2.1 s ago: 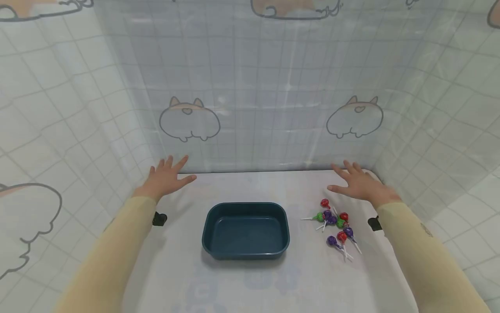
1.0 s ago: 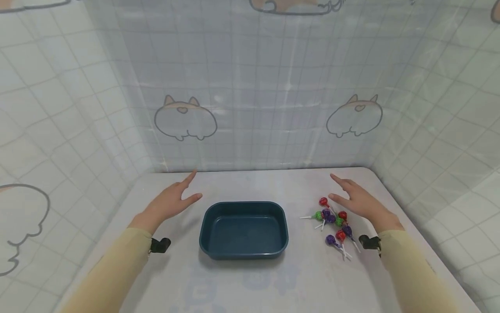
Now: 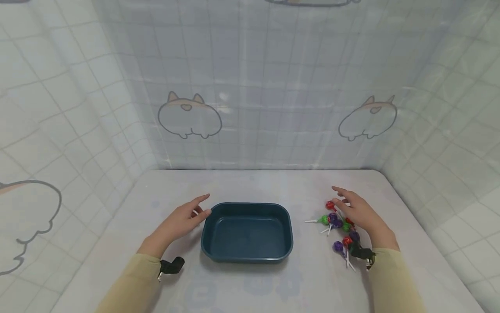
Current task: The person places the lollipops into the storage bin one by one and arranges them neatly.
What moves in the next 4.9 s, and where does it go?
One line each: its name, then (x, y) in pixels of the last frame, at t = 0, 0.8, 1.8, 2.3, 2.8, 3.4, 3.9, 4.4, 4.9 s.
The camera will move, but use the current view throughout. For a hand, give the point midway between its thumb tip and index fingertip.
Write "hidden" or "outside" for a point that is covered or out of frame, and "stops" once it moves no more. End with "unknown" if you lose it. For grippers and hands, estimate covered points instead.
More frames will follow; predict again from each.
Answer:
red lollipop with white stick: (330, 206) (330, 208) (335, 202) (327, 200) (315, 201) (304, 205) (284, 204) (263, 209) (247, 212)
left hand: (201, 205) (208, 213) stops
right hand: (328, 195) (324, 206) (327, 203) (318, 198) (307, 201) (296, 205) (276, 205) (255, 211) (239, 213)

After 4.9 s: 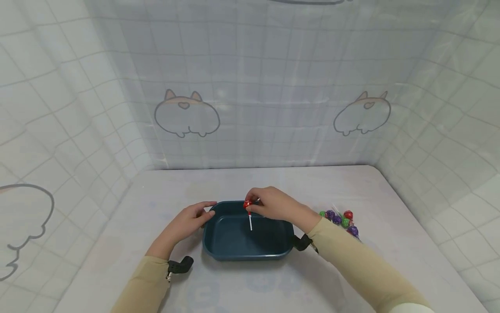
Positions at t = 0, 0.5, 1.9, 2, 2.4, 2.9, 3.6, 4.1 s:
red lollipop with white stick: (248, 208) (233, 207) (221, 227) stops
right hand: (240, 209) (225, 207) (212, 227) (211, 228) (207, 229) (208, 229) (211, 229) (216, 216)

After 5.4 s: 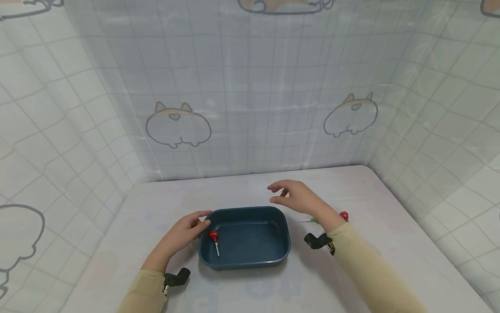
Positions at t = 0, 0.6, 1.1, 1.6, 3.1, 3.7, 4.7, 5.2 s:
red lollipop with white stick: (344, 216) (344, 216) (344, 216) (344, 216) (344, 215) (349, 209) (317, 201) (298, 198)
right hand: (263, 197) (295, 197) (321, 200) (336, 208) (338, 218) (341, 208) (310, 201) (289, 197)

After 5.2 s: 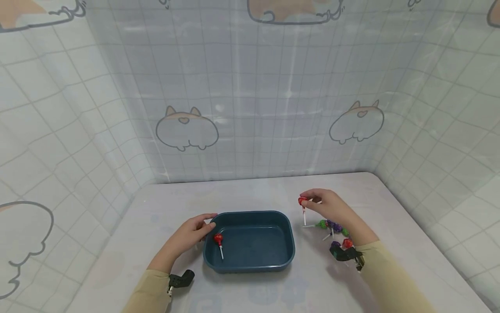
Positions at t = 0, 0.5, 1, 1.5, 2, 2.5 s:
red lollipop with white stick: (303, 203) (291, 202) (273, 204) (258, 208) (243, 214) (233, 225)
right hand: (295, 202) (282, 201) (265, 202) (248, 206) (234, 213) (224, 225)

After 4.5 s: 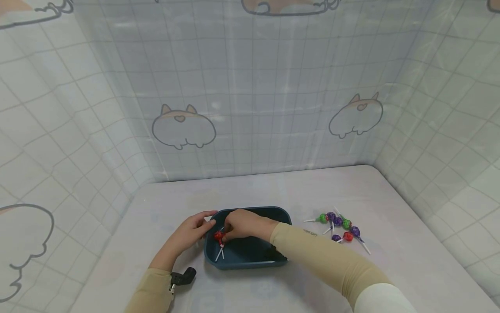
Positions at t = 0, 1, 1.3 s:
right hand: (216, 240) (218, 224) (226, 213)

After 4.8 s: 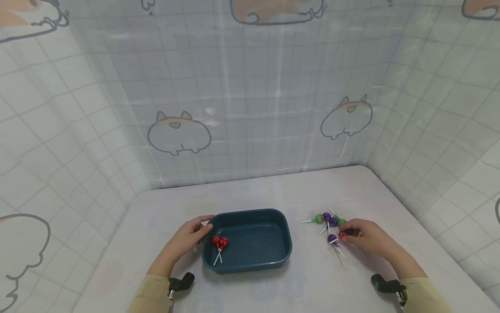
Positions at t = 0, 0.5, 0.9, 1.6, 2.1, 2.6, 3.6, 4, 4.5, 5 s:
red lollipop with white stick: (342, 236) (342, 236) (342, 235) (339, 222) (333, 218) (321, 213) (292, 204) (275, 204) (255, 206) (235, 219)
right hand: (336, 236) (336, 238) (336, 237) (333, 224) (326, 219) (314, 213) (283, 203) (267, 203) (247, 207) (227, 220)

